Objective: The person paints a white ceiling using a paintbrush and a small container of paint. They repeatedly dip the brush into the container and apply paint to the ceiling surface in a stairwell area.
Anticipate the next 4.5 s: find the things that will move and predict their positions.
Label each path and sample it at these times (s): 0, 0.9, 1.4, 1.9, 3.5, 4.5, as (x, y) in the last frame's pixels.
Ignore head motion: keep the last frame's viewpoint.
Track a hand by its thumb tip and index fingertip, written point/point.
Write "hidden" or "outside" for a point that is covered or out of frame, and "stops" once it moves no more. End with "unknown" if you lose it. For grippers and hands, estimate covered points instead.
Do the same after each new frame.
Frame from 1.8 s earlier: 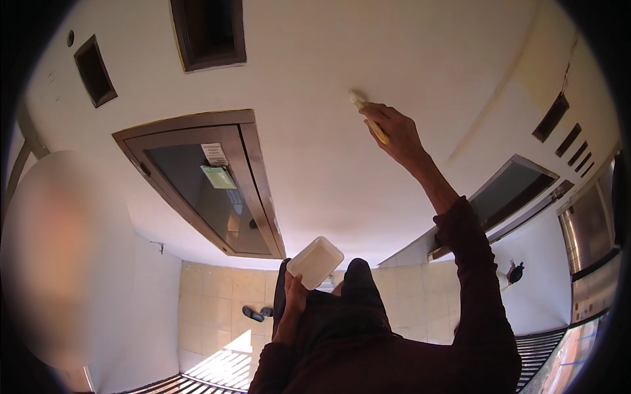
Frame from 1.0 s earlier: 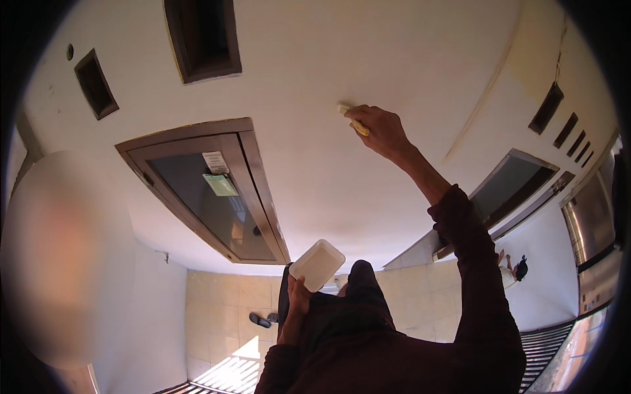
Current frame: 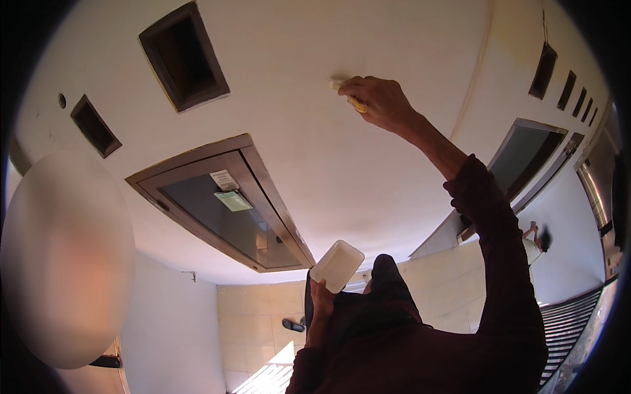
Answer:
paintbrush with yellow handle: (349, 95) (343, 50) (354, 160) (393, 86) (405, 137) (378, 206)
white rectangular paint container: (336, 266) (337, 266) (337, 265) (338, 266) (338, 266) (341, 246)
left hand: (324, 279)/(322, 267) (324, 279)/(321, 267) (325, 278)/(322, 266) (325, 279)/(323, 267) (325, 279)/(323, 267) (326, 263)/(322, 249)
right hand: (355, 99)/(344, 94) (353, 56)/(340, 51) (360, 172)/(351, 165) (397, 98)/(386, 87) (408, 145)/(403, 138) (374, 207)/(374, 205)

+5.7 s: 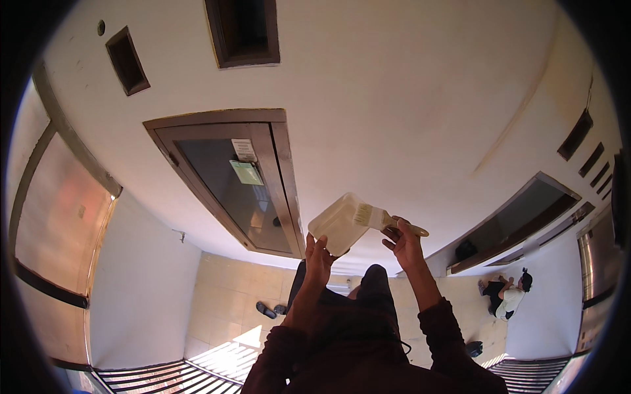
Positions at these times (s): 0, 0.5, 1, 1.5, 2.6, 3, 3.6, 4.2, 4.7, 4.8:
paintbrush with yellow handle: (386, 221) (413, 118) (436, 48) (393, 133) (415, 86) (421, 80) (397, 125) (367, 172) (394, 129) (384, 148)
white rectangular paint container: (340, 224) (337, 248) (333, 264) stops
left hand: (324, 237)/(322, 223) (319, 260)/(316, 246) (317, 274)/(316, 261) stops
right hand: (402, 221)/(394, 217) (416, 122)/(415, 112) (427, 55)/(426, 43) (393, 140)/(391, 131) (408, 92)/(409, 81) (414, 87)/(414, 75) (392, 131)/(390, 121) (367, 183)/(362, 176) (391, 136)/(385, 125) (385, 158)/(379, 149)

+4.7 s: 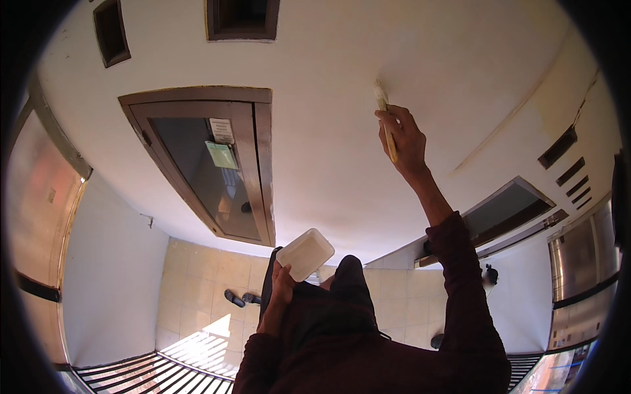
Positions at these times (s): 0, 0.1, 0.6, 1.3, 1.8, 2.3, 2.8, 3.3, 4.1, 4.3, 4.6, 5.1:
paintbrush with yellow handle: (385, 120) (371, 138) (365, 153) (438, 51) (422, 87) (412, 86) (363, 152) (420, 57) (439, 112) (393, 123) (357, 148) (447, 61)
right hand: (380, 128)/(377, 116) (370, 149)/(366, 139) (366, 164)/(360, 155) (435, 62)/(428, 52) (416, 93)/(414, 85) (411, 98)/(405, 86) (366, 162)/(360, 153) (419, 68)/(414, 56) (430, 112)/(434, 105) (389, 133)/(391, 123) (356, 156)/(354, 145) (440, 72)/(440, 61)

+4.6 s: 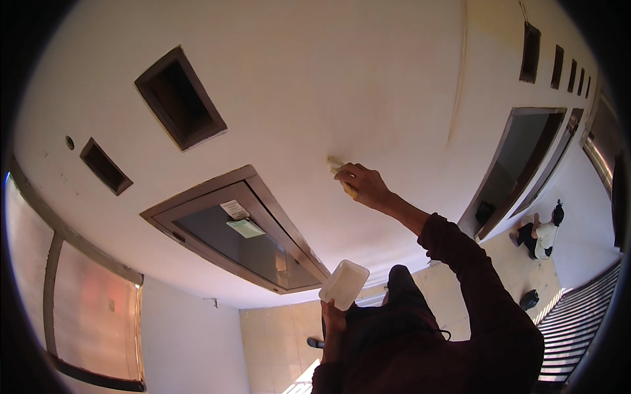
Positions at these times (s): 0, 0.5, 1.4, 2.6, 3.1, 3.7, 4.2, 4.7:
paintbrush with yellow handle: (342, 175) (360, 60) (383, 169) (383, 218) (419, 105) (409, 51) (409, 75) (399, 101)
white rectangular paint container: (344, 285) (344, 284) (352, 273) (356, 248) (350, 267) (351, 282) stops
left hand: (331, 297)/(330, 287) (332, 298)/(330, 288) (338, 290)/(335, 278) (345, 270)/(340, 258) (338, 284)/(332, 271) (340, 296)/(336, 284) stops
right hand: (346, 182)/(338, 175) (362, 74)/(353, 66) (377, 174)/(375, 165) (375, 224)/(378, 223) (416, 108)/(413, 100) (403, 55)/(401, 43) (403, 80)/(402, 72) (399, 106)/(395, 97)

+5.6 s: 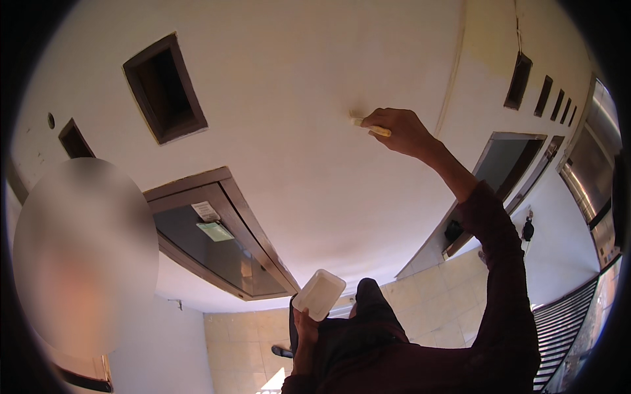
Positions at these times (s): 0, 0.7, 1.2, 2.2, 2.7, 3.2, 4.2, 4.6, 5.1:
paintbrush with yellow handle: (371, 126) (372, 139) (408, 86) (348, 71) (393, 54) (362, 143) (356, 229) (334, 249) (340, 255)
white rectangular paint container: (319, 295) (319, 294) (316, 295) (320, 293) (319, 295) (318, 294) (316, 286) (317, 275) (316, 276)
left hand: (306, 308)/(303, 297) (307, 309)/(304, 295) (306, 308)/(302, 296) (307, 307)/(303, 296) (306, 308)/(304, 296) (306, 308)/(303, 297) (303, 301)/(298, 288) (306, 293)/(299, 278) (307, 292)/(299, 280)
right hand: (375, 128)/(366, 122) (377, 145)/(368, 138) (402, 90)/(401, 80) (343, 83)/(338, 71) (383, 56)/(381, 48) (366, 147)/(361, 142) (354, 230)/(352, 224) (330, 256)/(332, 248) (335, 258)/(337, 254)

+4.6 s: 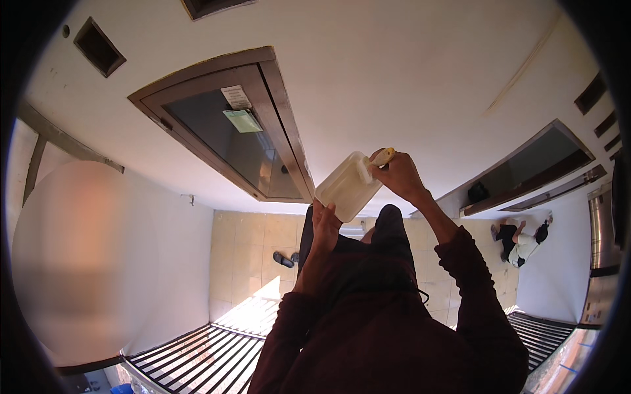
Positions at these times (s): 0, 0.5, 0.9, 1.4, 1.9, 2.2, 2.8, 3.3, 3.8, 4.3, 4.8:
paintbrush with yellow handle: (376, 163) (379, 171) (389, 149) (351, 94) (349, 66) (342, 108) (336, 90) (331, 87) (315, 111) (306, 85) (302, 111)
white rectangular paint container: (348, 186) (347, 187) (341, 187) (344, 203) stops
left hand: (332, 203)/(327, 185) (332, 203)/(326, 188) (324, 204)/(319, 190) (328, 216)/(323, 203) stops
right hand: (370, 168)/(373, 161) (373, 172)/(375, 169) (401, 148)/(395, 143) (350, 99)/(343, 88) (348, 75)/(340, 63) (346, 116)/(338, 108) (337, 99)/(326, 90) (333, 94)/(324, 87) (322, 124)/(310, 117) (310, 99)/(301, 92) (307, 126)/(297, 117)

